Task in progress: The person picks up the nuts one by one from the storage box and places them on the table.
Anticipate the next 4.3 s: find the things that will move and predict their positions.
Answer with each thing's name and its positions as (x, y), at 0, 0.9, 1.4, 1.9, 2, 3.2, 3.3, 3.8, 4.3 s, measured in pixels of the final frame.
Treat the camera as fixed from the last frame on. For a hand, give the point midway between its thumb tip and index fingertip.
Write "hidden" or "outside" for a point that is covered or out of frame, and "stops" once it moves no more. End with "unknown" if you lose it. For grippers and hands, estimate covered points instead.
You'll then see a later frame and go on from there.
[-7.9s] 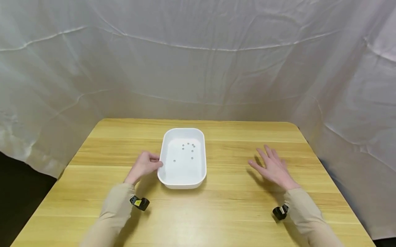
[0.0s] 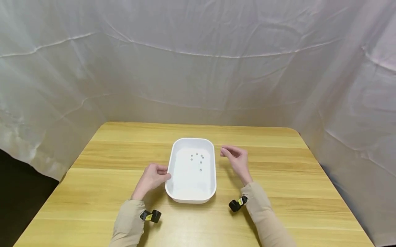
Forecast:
small metal nut: (221, 153) (226, 157) (225, 160) (225, 160) (225, 160) (226, 160) (226, 160) (226, 160) hidden
right hand: (223, 149) (227, 155) (226, 159) (226, 160) (226, 160) (228, 158) (229, 157) (229, 153) (219, 151)

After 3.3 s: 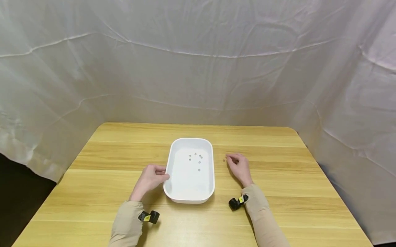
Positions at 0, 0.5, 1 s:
right hand: (227, 156) (227, 152) (217, 151)

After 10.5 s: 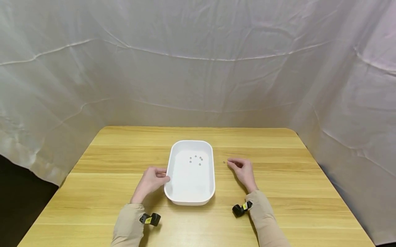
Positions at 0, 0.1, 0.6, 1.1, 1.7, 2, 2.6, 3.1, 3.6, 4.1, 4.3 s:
right hand: (229, 161) (229, 162) (228, 164) (228, 163) (228, 162) (228, 163) (229, 161) (232, 157) (229, 157) (223, 157) (220, 159)

